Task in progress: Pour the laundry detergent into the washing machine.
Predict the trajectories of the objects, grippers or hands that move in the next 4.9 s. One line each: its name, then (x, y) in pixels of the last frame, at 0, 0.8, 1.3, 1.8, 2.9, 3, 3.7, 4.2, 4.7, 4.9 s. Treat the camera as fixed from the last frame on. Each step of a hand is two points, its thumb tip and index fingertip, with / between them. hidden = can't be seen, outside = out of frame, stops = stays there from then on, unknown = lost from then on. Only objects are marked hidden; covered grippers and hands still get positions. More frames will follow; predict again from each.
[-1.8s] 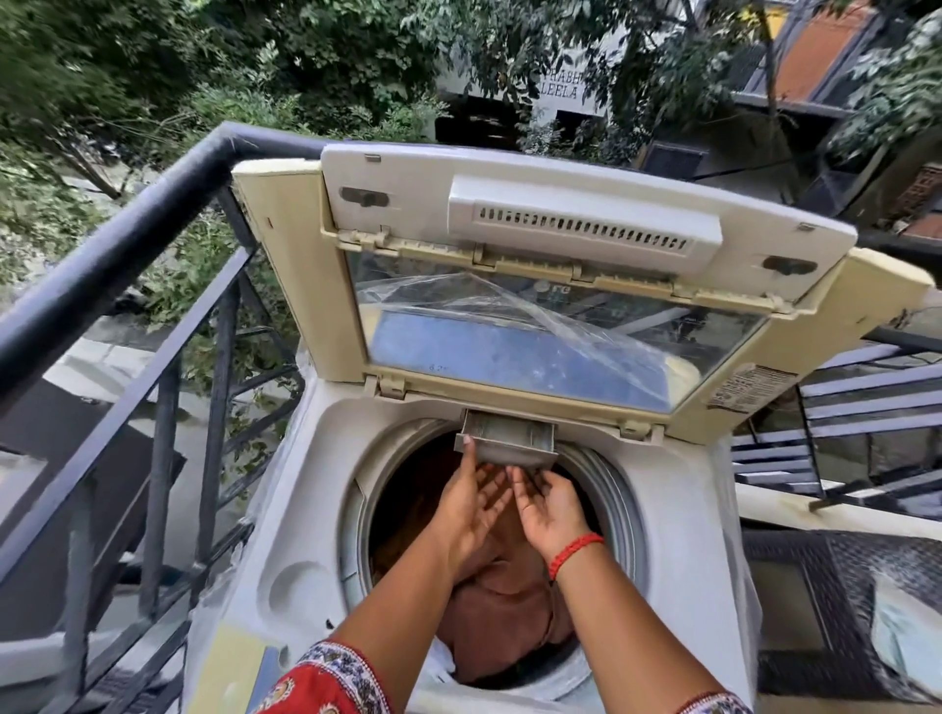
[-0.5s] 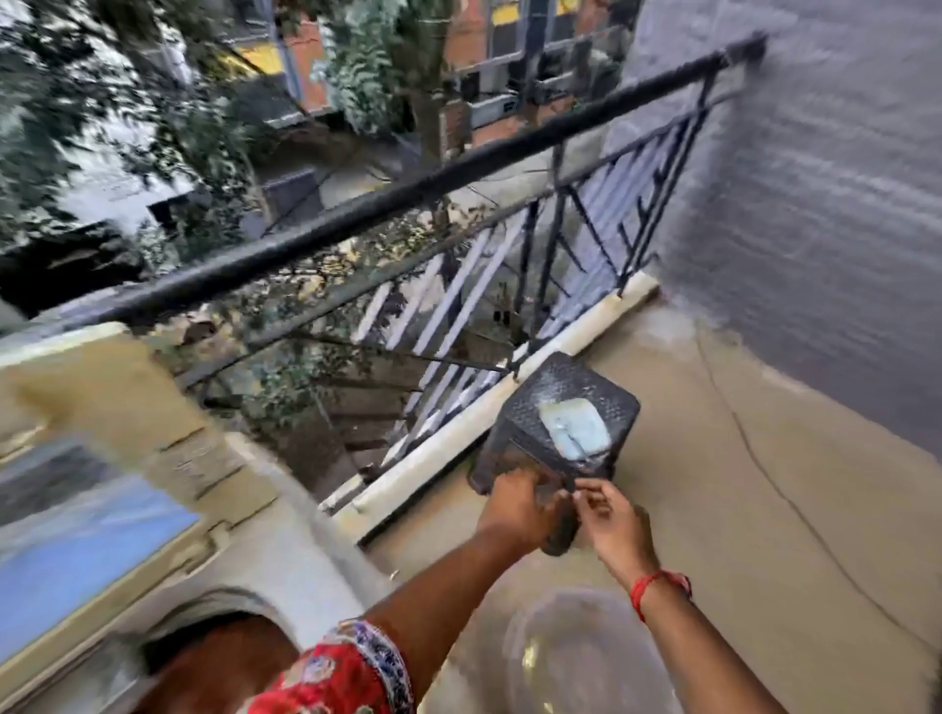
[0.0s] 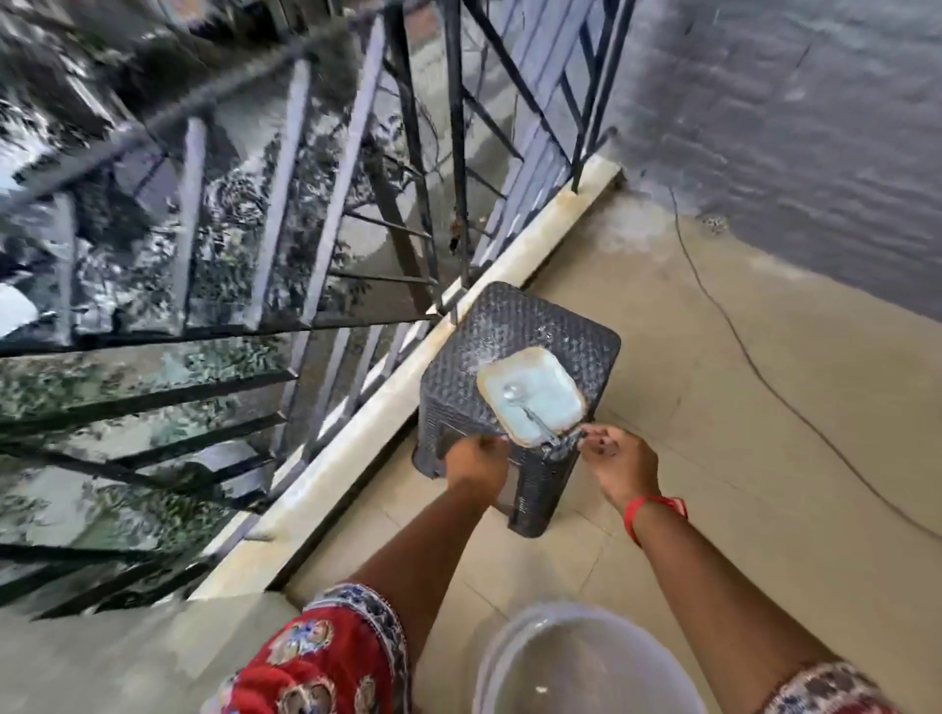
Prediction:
square detergent tub: (531, 396) (499, 432) (254, 680) hidden hidden hidden hidden hidden hidden hidden
metal spoon: (531, 414) (531, 414) (531, 414) outside outside outside outside outside outside outside
left hand: (500, 436)/(497, 451) (478, 477)/(474, 473) outside unknown
right hand: (584, 450)/(584, 438) (550, 452)/(558, 448) outside/(430, 633) unknown

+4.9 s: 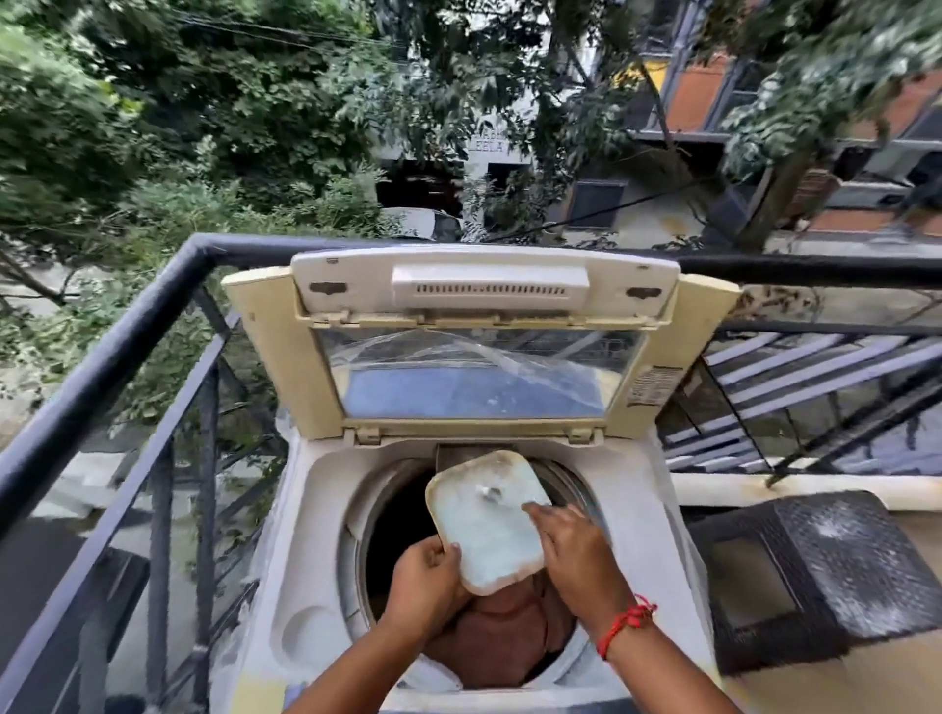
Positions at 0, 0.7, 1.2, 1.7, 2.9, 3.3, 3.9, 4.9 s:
square detergent tub: (492, 520) (796, 561) (886, 596) (854, 585) (864, 583) stops
metal spoon: (514, 505) (859, 593) stops
left hand: (455, 549)/(469, 556) (744, 558)/(753, 580) (847, 581)/(842, 573) (818, 574)/(806, 565) (700, 494)/(702, 456) (521, 500)/(519, 451) (462, 528)/(457, 485) (462, 509)/(457, 459)
right hand: (541, 534)/(522, 510) (842, 622)/(859, 603) (901, 655)/(905, 656) (852, 624)/(858, 628) (715, 506)/(716, 483) (529, 508)/(529, 474) (479, 529)/(481, 489) (470, 503)/(485, 455)

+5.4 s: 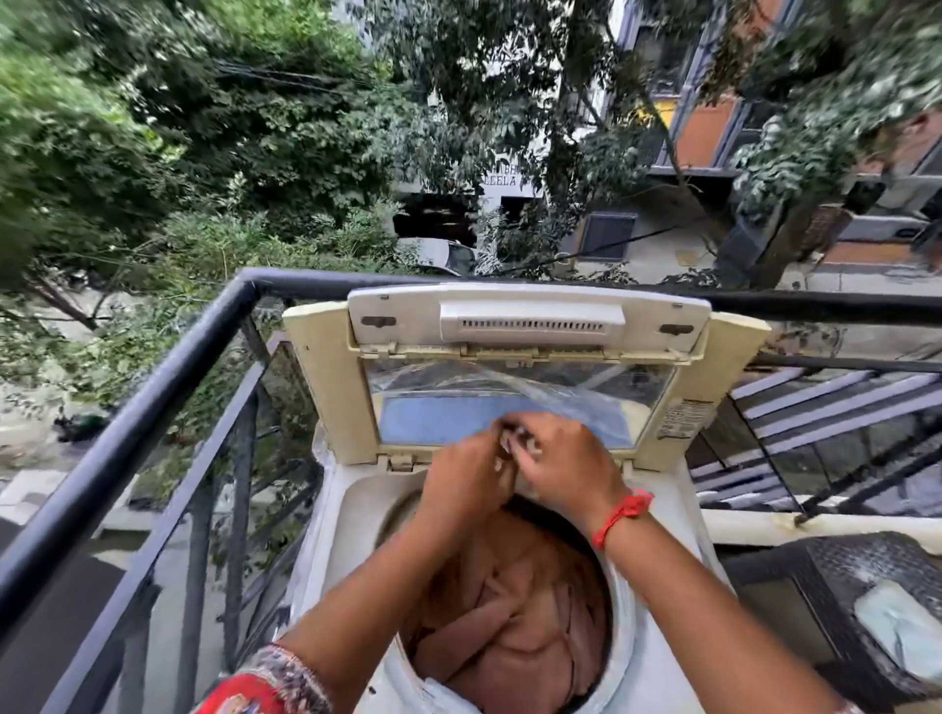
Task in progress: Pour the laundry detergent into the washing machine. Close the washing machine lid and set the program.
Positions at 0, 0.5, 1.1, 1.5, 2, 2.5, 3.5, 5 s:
folding washing machine lid: (518, 386) (514, 393) (524, 527) (520, 587) (513, 586) stops
left hand: (509, 453)/(503, 429) (517, 299)/(500, 273) (524, 614)/(503, 584) outside outside/(480, 712) outside/(484, 700) outside/(486, 703) outside/(493, 694)
right hand: (510, 433)/(502, 416) (564, 296)/(561, 290) (590, 617)/(578, 579) outside/(553, 709) outside/(549, 704) outside outside outside

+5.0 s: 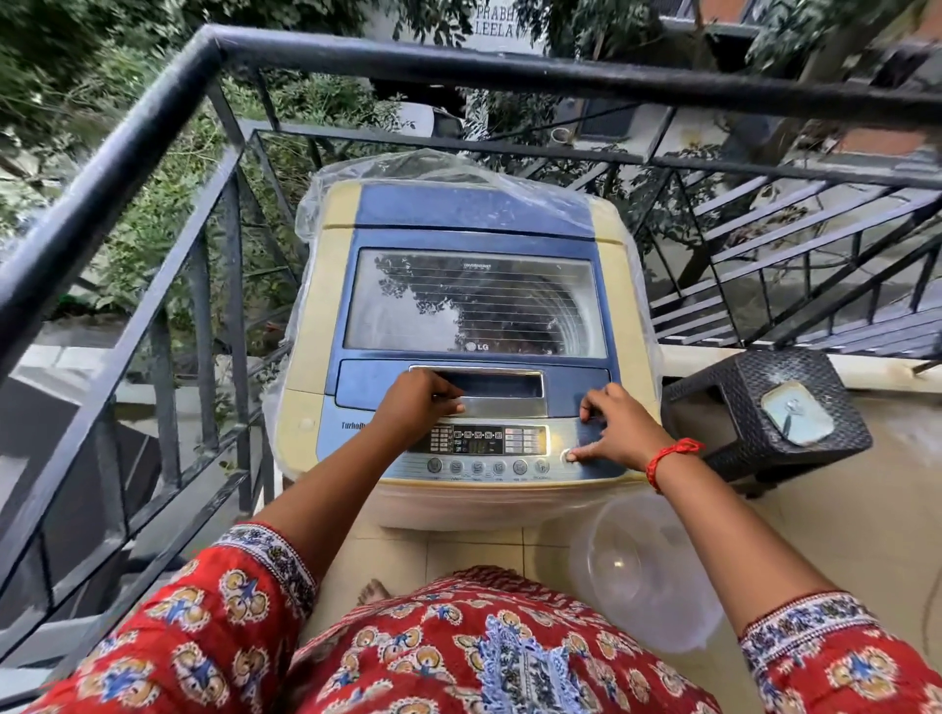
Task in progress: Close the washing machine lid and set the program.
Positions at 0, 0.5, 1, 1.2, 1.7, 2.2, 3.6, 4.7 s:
left hand: (463, 402)/(457, 391) (456, 381)/(459, 379) (468, 370)/(476, 394) (470, 370)/(476, 396) stops
right hand: (570, 462)/(585, 424) (532, 378)/(504, 401) (523, 368)/(492, 393) stops

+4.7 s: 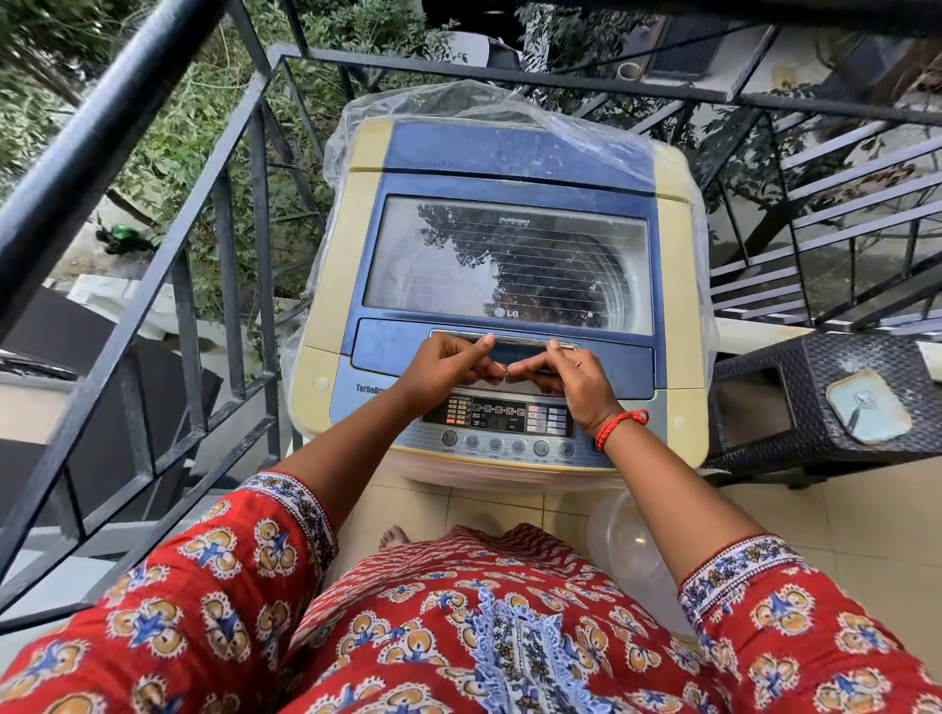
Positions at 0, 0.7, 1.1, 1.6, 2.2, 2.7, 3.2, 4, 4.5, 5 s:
left hand: (496, 336)/(501, 371) (492, 338)/(499, 371) (495, 337)/(499, 373) (490, 334)/(499, 373) (489, 334)/(498, 373) (470, 326)/(493, 372) stops

